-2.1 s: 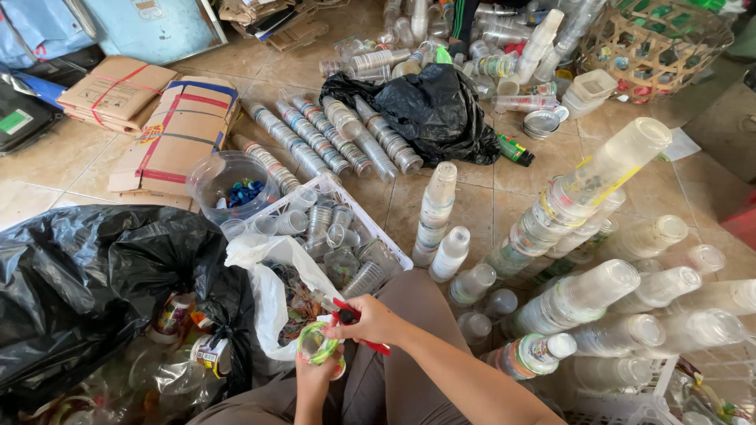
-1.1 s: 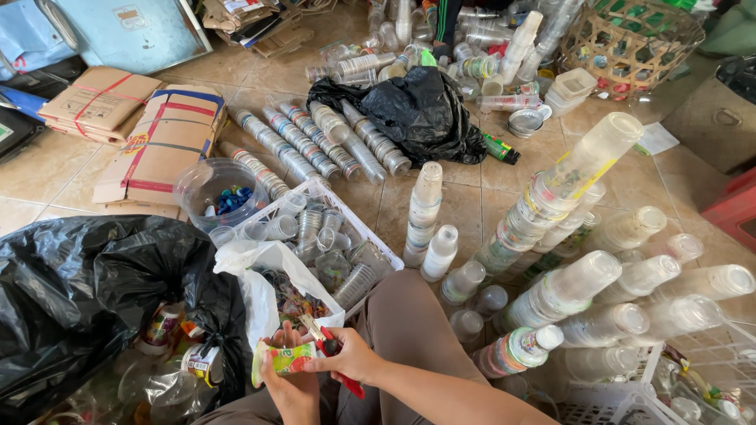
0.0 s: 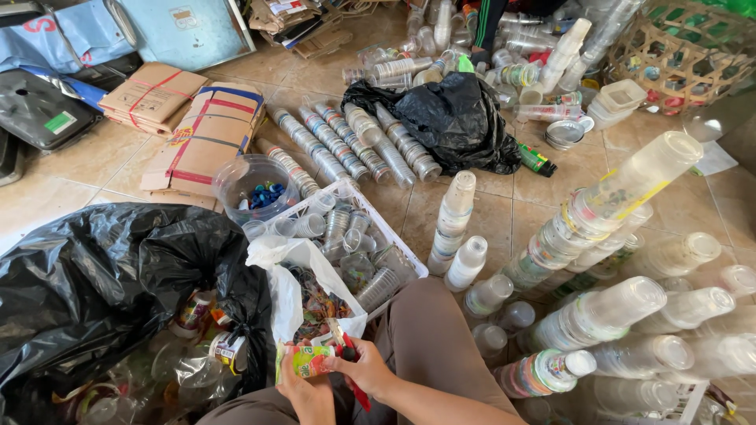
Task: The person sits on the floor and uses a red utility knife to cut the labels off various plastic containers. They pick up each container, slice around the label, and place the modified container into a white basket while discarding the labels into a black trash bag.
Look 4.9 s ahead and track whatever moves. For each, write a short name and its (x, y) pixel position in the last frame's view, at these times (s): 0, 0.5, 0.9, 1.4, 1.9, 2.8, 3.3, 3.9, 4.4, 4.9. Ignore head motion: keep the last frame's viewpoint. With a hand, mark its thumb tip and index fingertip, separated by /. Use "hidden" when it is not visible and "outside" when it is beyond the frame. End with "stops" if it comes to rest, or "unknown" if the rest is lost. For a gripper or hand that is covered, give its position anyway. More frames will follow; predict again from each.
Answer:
red utility knife: (351, 364) (355, 373) (359, 355) (361, 353) (358, 339) (356, 338) (357, 339) (376, 340) (440, 299) (407, 301)
plastic cup with green and yellow label: (307, 360) (310, 357) (317, 351) (320, 355) (312, 343) (313, 343) (315, 341) (342, 300) (360, 311) (382, 327)
left hand: (297, 357)/(294, 344) (310, 349)/(297, 333) (310, 361)/(267, 333) (296, 351)/(297, 342) (281, 331)/(286, 328) (280, 335)/(289, 334) (283, 332)/(290, 330) (380, 330)/(315, 281) (375, 310)/(345, 277) (389, 351)/(378, 307)
right hand: (329, 360)/(329, 350) (335, 349)/(335, 357) (341, 353)/(340, 337) (337, 350)/(333, 340) (335, 340)/(340, 339) (333, 351)/(335, 343) (334, 350)/(338, 343) (374, 310)/(365, 321) (415, 295)/(414, 281) (389, 327)/(396, 312)

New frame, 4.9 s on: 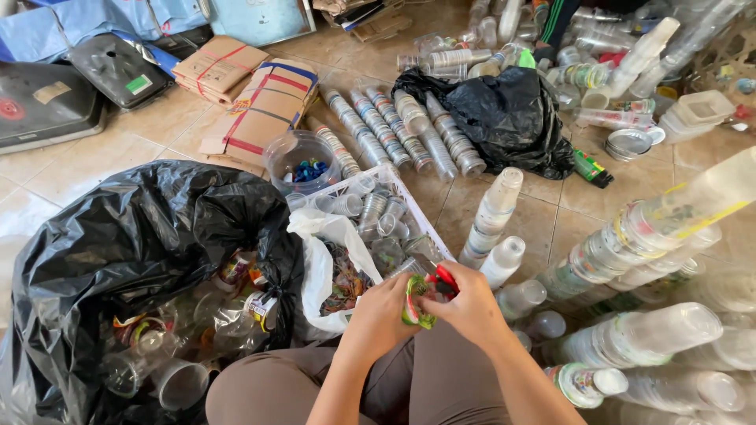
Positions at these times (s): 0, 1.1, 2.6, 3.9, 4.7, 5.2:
red utility knife: (444, 281) (440, 280) (436, 293) (460, 277) (218, 399) (258, 372)
plastic cup with green and yellow label: (417, 301) (413, 303) (410, 316) (416, 356) (391, 324) (389, 316)
small green lid scrap: hidden hidden hidden (432, 267) outside (226, 407)
left hand: (420, 325)/(415, 282) (415, 329)/(410, 282) (414, 348)/(411, 303) (419, 339)/(431, 340) (398, 305)/(387, 305) (404, 312)/(390, 304)
right hand: (423, 303)/(431, 289) (427, 291)/(438, 292) (422, 302)/(426, 300) (443, 265)/(443, 262) (204, 424)/(191, 415) (245, 396)/(237, 392)

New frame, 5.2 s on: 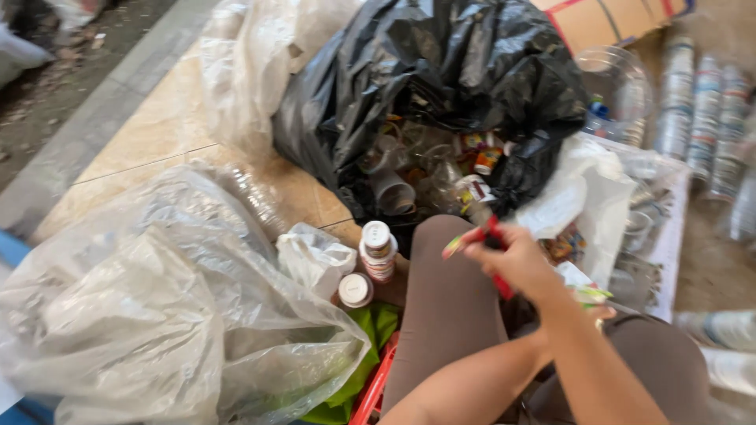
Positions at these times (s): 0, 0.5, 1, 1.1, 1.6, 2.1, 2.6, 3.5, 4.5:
red utility knife: (495, 246) (618, 226) (607, 287) (611, 288) (650, 312) (755, 327) outside outside (746, 307)
plastic cup with green and yellow label: (587, 300) (585, 315) (569, 280) (573, 279) (615, 266) (705, 270) (673, 291) (672, 300) (672, 281)
left hand: (616, 312)/(594, 291) (613, 313)/(593, 296) (590, 308)/(573, 275) (591, 306)/(575, 274) (621, 283)/(623, 249) (704, 268)/(736, 239) (649, 315)/(702, 264) (653, 330)/(701, 281) (657, 310)/(707, 261)
right hand: (473, 253)/(466, 244) (604, 242)/(614, 244) (582, 277)/(589, 279) (585, 283)/(591, 279) (625, 288)/(637, 302) (751, 331)/(746, 312) outside outside (742, 311)/(754, 300)

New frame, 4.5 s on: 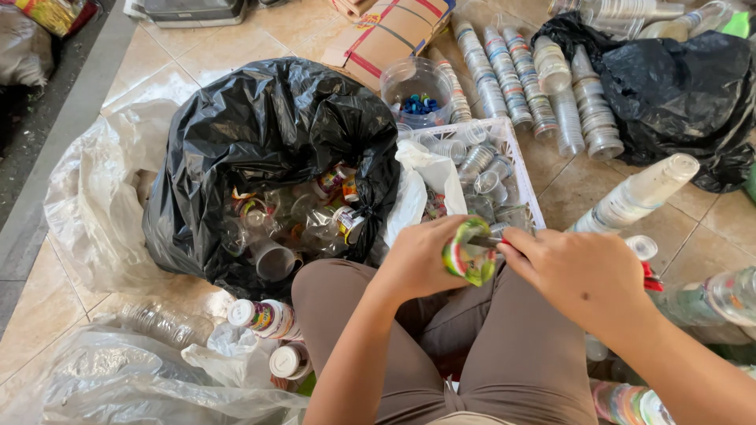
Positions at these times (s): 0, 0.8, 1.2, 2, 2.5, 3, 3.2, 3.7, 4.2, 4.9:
red utility knife: (520, 247) (512, 219) (509, 227) (504, 261) (510, 255) (499, 256) (501, 258) (498, 254) (495, 249) (489, 247)
plastic cup with green and yellow label: (468, 251) (473, 248) (472, 253) (451, 279) (445, 256) (444, 260) (441, 258) (441, 254) (441, 248) (444, 249)
left hand: (471, 279)/(478, 226) (477, 277)/(476, 218) (482, 280)/(468, 236) (454, 304)/(472, 276) (454, 279)/(451, 235) (448, 270)/(449, 231) (447, 265)/(445, 228) (448, 259)/(447, 224) (446, 252)/(446, 217) (452, 255)/(451, 217)
right hand: (518, 252)/(523, 238) (479, 247)/(504, 232) (490, 248)/(508, 250) (505, 283)/(512, 276) (507, 262)/(510, 254) (501, 260)/(514, 254) (503, 265)/(515, 256) (496, 255)/(514, 254) (494, 251)/(509, 247) (482, 250)/(496, 248)

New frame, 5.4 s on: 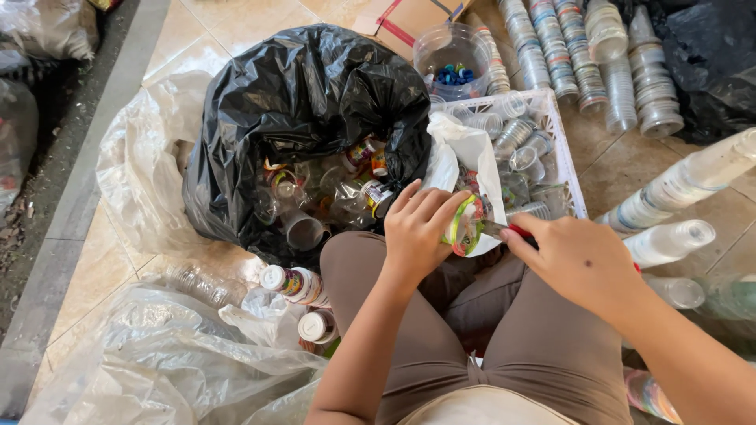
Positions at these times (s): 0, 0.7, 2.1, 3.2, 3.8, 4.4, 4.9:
red utility knife: (520, 234) (511, 229) (564, 235) (551, 220) (545, 232) (531, 238) (541, 238)
plastic cup with green and yellow label: (461, 223) (466, 220) (511, 217) (496, 212) (495, 204) (481, 200) (459, 207)
left hand: (461, 215)/(466, 190) (464, 206)/(477, 190) (492, 205)/(526, 184) (471, 209)/(509, 179) (485, 185)/(491, 178) (474, 184)/(475, 178) (458, 225)/(445, 195)
right hand: (508, 238)/(520, 232) (497, 233)/(506, 233) (524, 232)/(567, 264) (511, 218)/(571, 246) (521, 228)/(549, 263) (509, 232)/(525, 264) (515, 230)/(536, 260)

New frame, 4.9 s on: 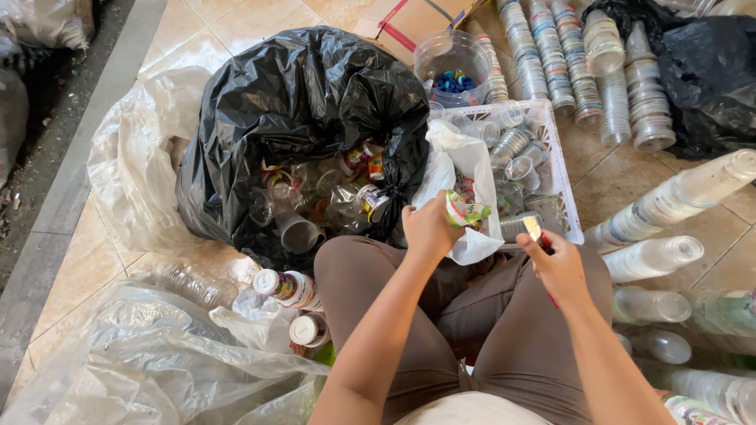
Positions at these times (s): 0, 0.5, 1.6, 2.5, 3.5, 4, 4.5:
red utility knife: (542, 246) (524, 248) (514, 230) (507, 228) (495, 231) (516, 217) (530, 231)
plastic cup with green and yellow label: (461, 211) (477, 244) (261, 248) (273, 257) hidden hidden hidden
left hand: (459, 230)/(447, 200) (479, 270)/(476, 242) (266, 273)/(232, 239) (280, 268)/(271, 264) (332, 258)/(319, 258) unknown
right hand: (517, 236)/(536, 267) (495, 255)/(495, 257) (493, 208)/(497, 211) (490, 210)/(485, 206) (467, 212)/(468, 207) (497, 197)/(495, 189) (515, 198)/(509, 193)

